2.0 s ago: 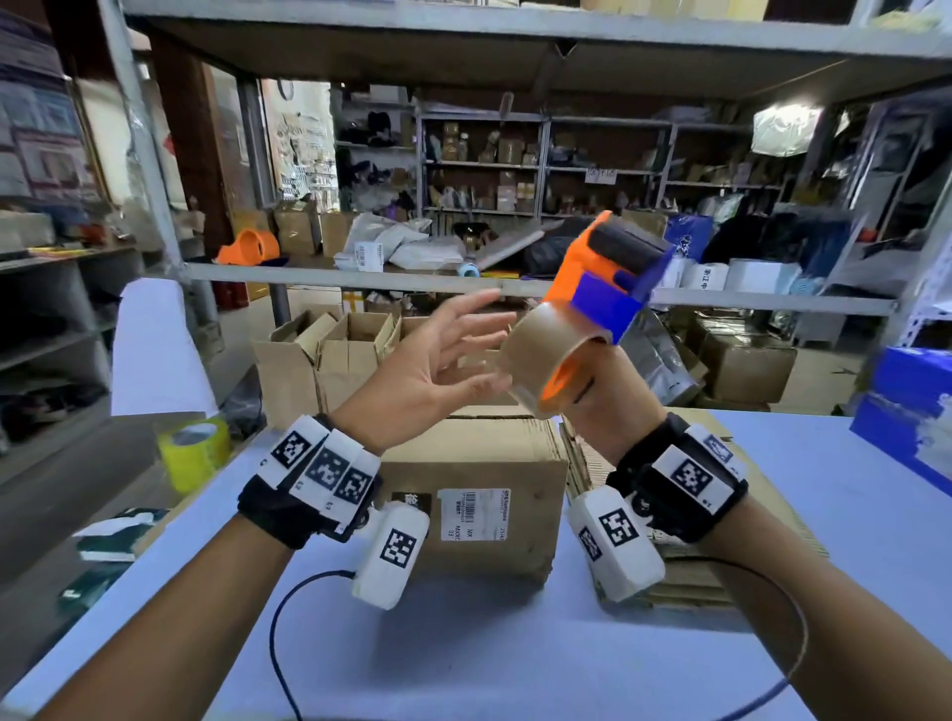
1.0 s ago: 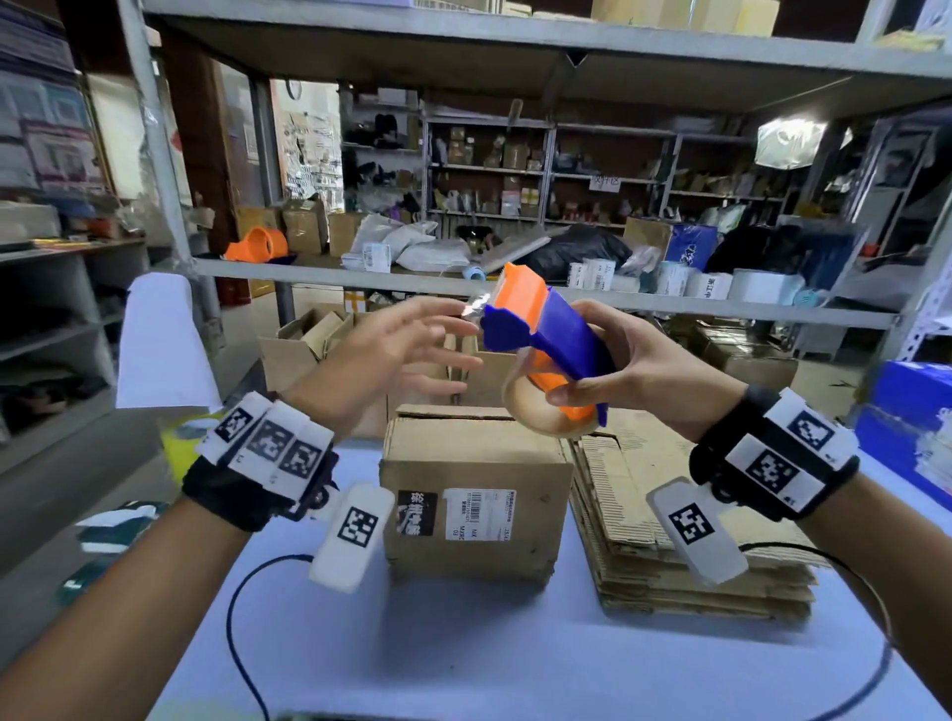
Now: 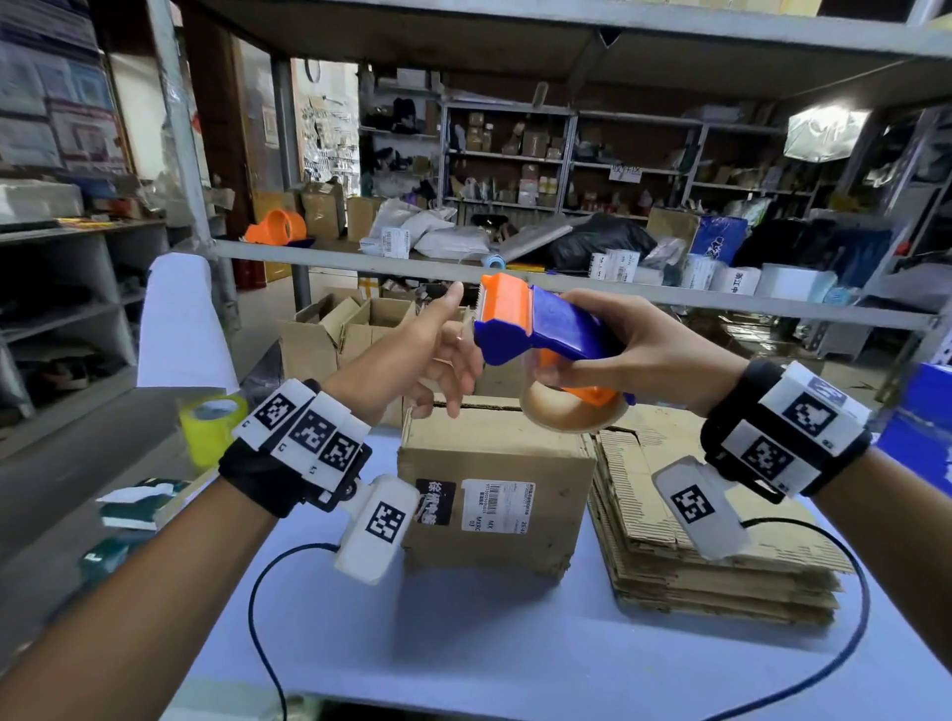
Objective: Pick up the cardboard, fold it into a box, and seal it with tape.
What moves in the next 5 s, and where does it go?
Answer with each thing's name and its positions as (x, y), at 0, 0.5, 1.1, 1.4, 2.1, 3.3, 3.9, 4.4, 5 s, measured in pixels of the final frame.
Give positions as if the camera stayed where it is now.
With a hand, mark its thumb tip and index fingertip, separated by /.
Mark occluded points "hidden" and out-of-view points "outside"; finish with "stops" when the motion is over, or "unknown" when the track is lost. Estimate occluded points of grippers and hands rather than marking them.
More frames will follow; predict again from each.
orange and blue tape dispenser: (549, 345) (540, 344) (548, 355) (527, 341) (536, 367) (523, 374) (518, 376) (534, 389) (578, 390)
left hand: (463, 282)/(478, 375) (461, 327)/(457, 365) (363, 334)/(341, 391) (412, 409)/(377, 400) (362, 371)/(362, 425) (398, 456)/(387, 473) (429, 404)/(440, 405) (424, 403)/(430, 405) (421, 403)/(426, 403)
right hand: (540, 374)/(538, 339) (530, 296)/(545, 337) (530, 318)/(543, 349) (518, 291)/(520, 330) (533, 324)/(518, 349) (516, 327)/(508, 357) (507, 332)/(518, 370) (503, 348)/(525, 373) (548, 356)/(570, 378)

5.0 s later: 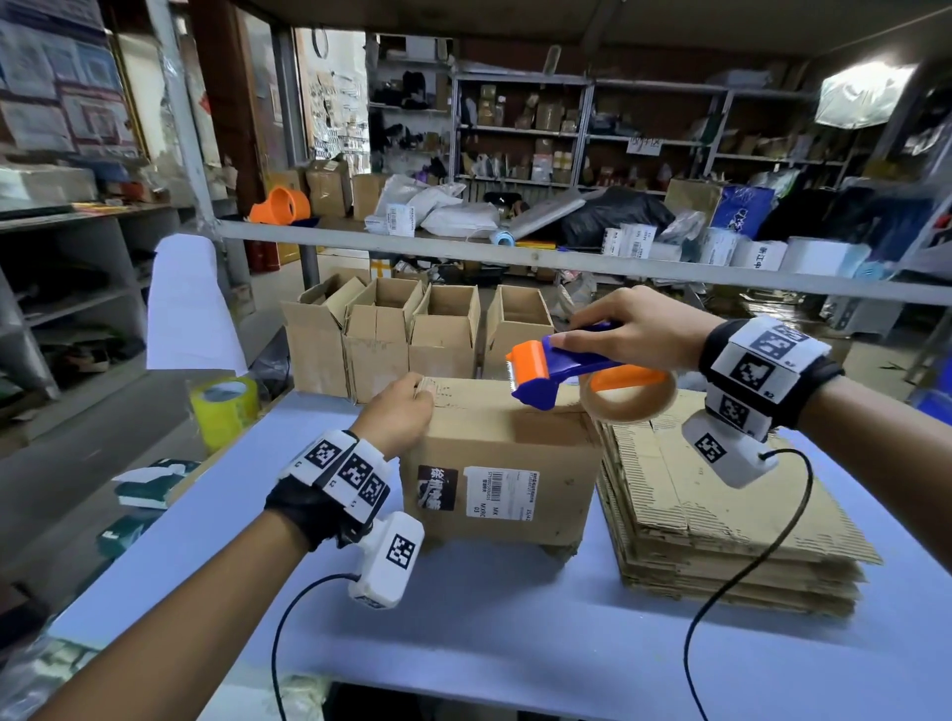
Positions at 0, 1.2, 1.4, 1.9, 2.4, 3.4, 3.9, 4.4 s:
orange and blue tape dispenser: (586, 372) (523, 401) (525, 386) (524, 374) (574, 409) (622, 465) (563, 475) (576, 468)
cardboard box with white label: (500, 465) (390, 451) (396, 451) (393, 456) (431, 466) (457, 480) (437, 471) (434, 481)
left hand: (424, 385)/(430, 385) (339, 373)/(356, 360) (342, 374)/(361, 365) (333, 380)/(354, 370) (375, 397)/(387, 391) (416, 400)/(426, 402) (418, 387)/(433, 382) (470, 420)/(490, 402)
right hand: (554, 336)/(578, 358) (511, 360)/(535, 394) (502, 340)/(518, 367) (495, 328)/(532, 354) (549, 373)/(570, 395) (600, 421)/(618, 451) (552, 433)/(572, 469) (559, 421)/(595, 461)

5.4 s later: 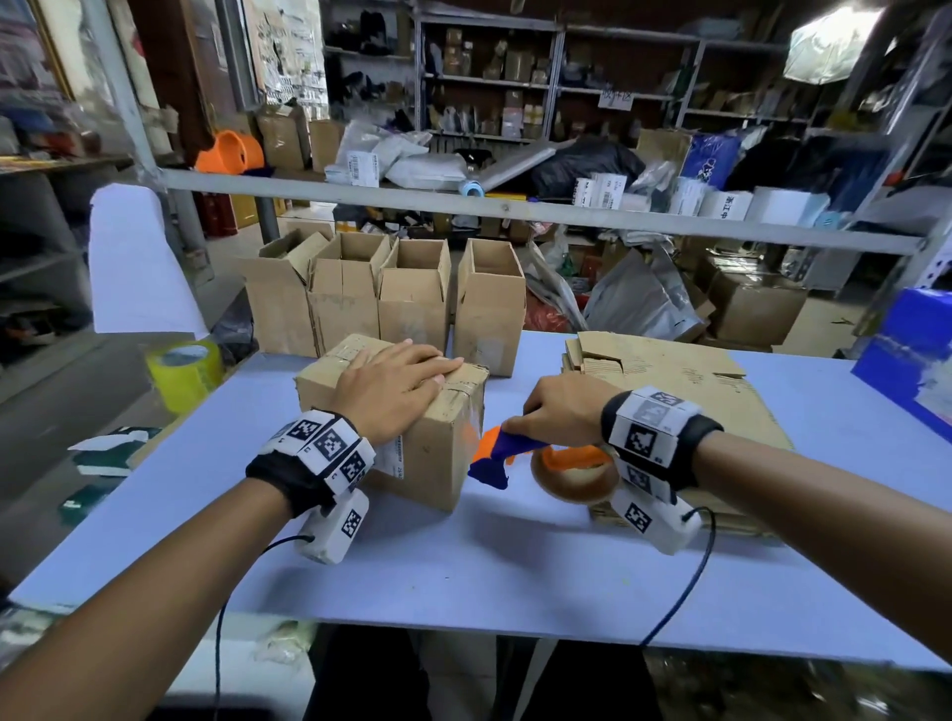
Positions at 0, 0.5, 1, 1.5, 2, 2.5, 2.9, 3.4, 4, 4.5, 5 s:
orange and blue tape dispenser: (535, 456) (522, 477) (539, 395) (508, 446) (525, 469) stops
cardboard box with white label: (406, 428) (406, 427) (408, 426) (405, 428) (393, 411) (391, 419) (371, 372) (397, 415) (379, 437) (385, 428) (454, 397)
left hand: (438, 370)/(462, 354) (441, 369)/(463, 354) (439, 367)/(462, 353) (438, 366)/(461, 353) (362, 339)/(375, 300) (350, 366)/(347, 370) (295, 371)/(287, 322) (318, 420)/(341, 366) (348, 402)/(364, 386) (375, 438)/(367, 416) (441, 361)/(438, 356)
right hand: (507, 419)/(545, 436) (494, 446)/(535, 453) (545, 362)/(543, 355) (521, 454)/(511, 443) (464, 365)/(485, 347) (465, 386)/(465, 393) (431, 400)/(480, 352) (443, 458)/(451, 352) (403, 351)/(371, 373) (397, 374)/(439, 393) (496, 391)/(509, 331)

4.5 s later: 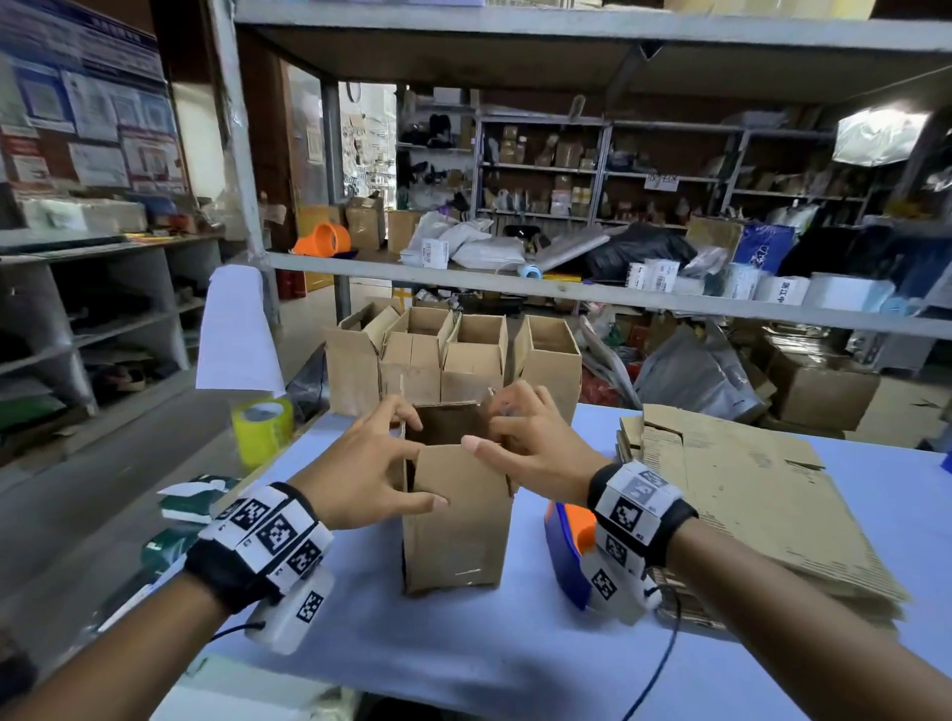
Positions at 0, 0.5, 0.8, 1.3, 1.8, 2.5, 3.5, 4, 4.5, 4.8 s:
cardboard box with white label: (454, 498) (564, 472) (780, 290) (723, 275) (678, 304) (637, 326) (632, 347) (665, 309) (583, 389) (583, 389)
plain brown cardboard box blank: (762, 495) (762, 495) (762, 495) (762, 495) (762, 495) (762, 495) (762, 495) (762, 495) (753, 490) (777, 516)
left hand: (445, 508)/(437, 485) (513, 440)/(512, 436) (633, 315)/(625, 301) (621, 320)/(627, 322) (609, 360)/(620, 341) (579, 358)/(584, 357) (580, 368)/(573, 366) (644, 368)/(627, 345) (696, 495)/(680, 489) (711, 514)/(692, 507)
right hand: (467, 447)/(504, 467) (564, 472)/(575, 413) (682, 345)/(722, 296) (681, 334)/(696, 286) (668, 364)/(674, 315) (628, 363)/(630, 329) (625, 376)/(617, 368) (656, 360)/(679, 334) (784, 504)/(826, 519) (804, 520)/(849, 539)

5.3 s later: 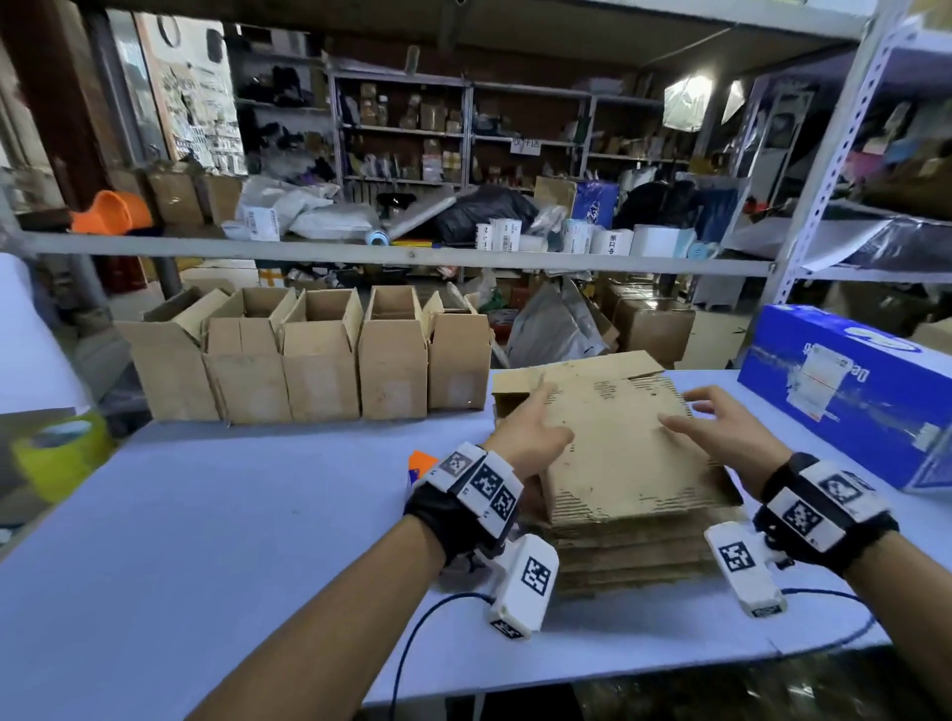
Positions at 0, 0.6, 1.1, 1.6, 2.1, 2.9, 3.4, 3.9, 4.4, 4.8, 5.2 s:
orange and blue tape dispenser: (421, 467) (421, 467) (421, 467) (421, 467) (421, 467) (421, 467) (421, 467) (446, 466) (215, 324) (193, 347) (198, 350)
plain brown cardboard box blank: (617, 437) (492, 276) (193, 375) (221, 462) (247, 474) (251, 471) (259, 470) (262, 473) (257, 469) (249, 469) (249, 469)
left hand: (570, 430)/(555, 387) (398, 328)/(344, 271) (64, 289)/(70, 286) (163, 416)/(143, 389) (179, 405)/(214, 394) (175, 409)/(205, 385) (177, 408)/(214, 385) (181, 412)/(202, 394) (183, 408)/(206, 392) (103, 317)/(152, 333) (127, 351)/(127, 382)
right hand: (656, 411)/(674, 398) (599, 296)/(617, 279) (328, 339)/(269, 311) (284, 343)/(309, 321) (293, 387)/(324, 326) (306, 392)/(310, 374) (382, 389)/(389, 409) (449, 459)/(446, 443) (186, 266)/(206, 305) (162, 287)/(173, 323) (166, 297)/(197, 334)

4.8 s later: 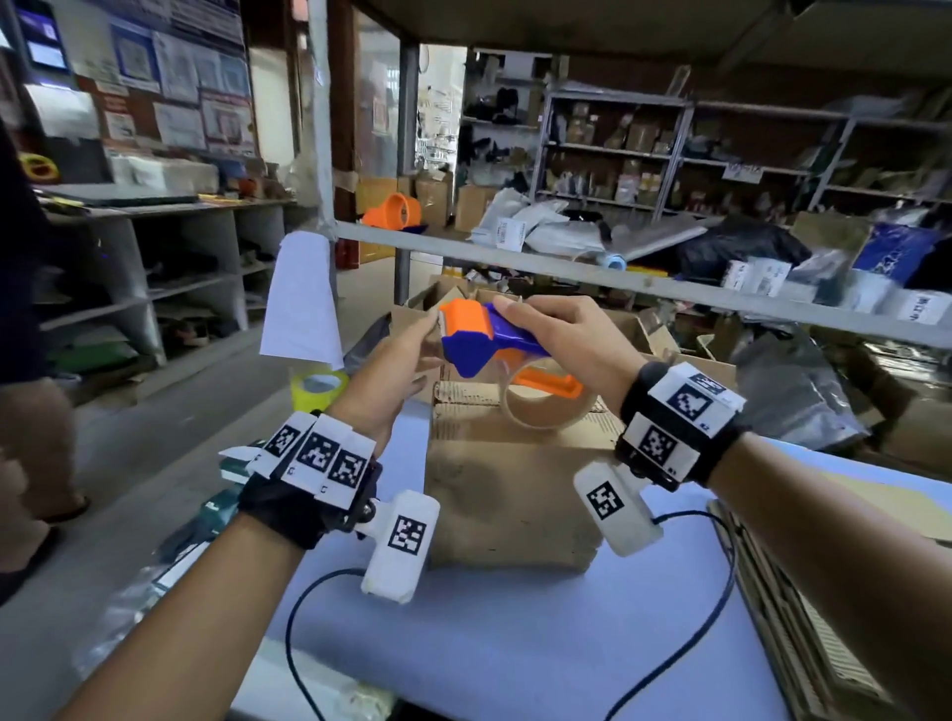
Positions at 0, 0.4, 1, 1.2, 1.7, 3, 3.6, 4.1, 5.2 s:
orange and blue tape dispenser: (512, 354) (518, 358) (533, 367) (524, 370) (510, 375) (525, 381) (720, 390) (820, 423) (667, 542)
left hand: (436, 310)/(459, 329) (439, 341)/(430, 368) (404, 365)/(399, 409) (411, 388)/(407, 429) (395, 392)/(396, 434) (449, 402)/(456, 409) (440, 390)/(455, 402) (443, 389)/(458, 396) (440, 390)/(450, 405)
right hand: (497, 293)/(490, 326) (496, 303)/(508, 341) (510, 314)/(523, 348) (502, 320)/(523, 350) (481, 324)/(514, 359) (481, 330)/(528, 354) (650, 344)/(675, 371) (750, 374)/(767, 402) (656, 526)/(659, 507)

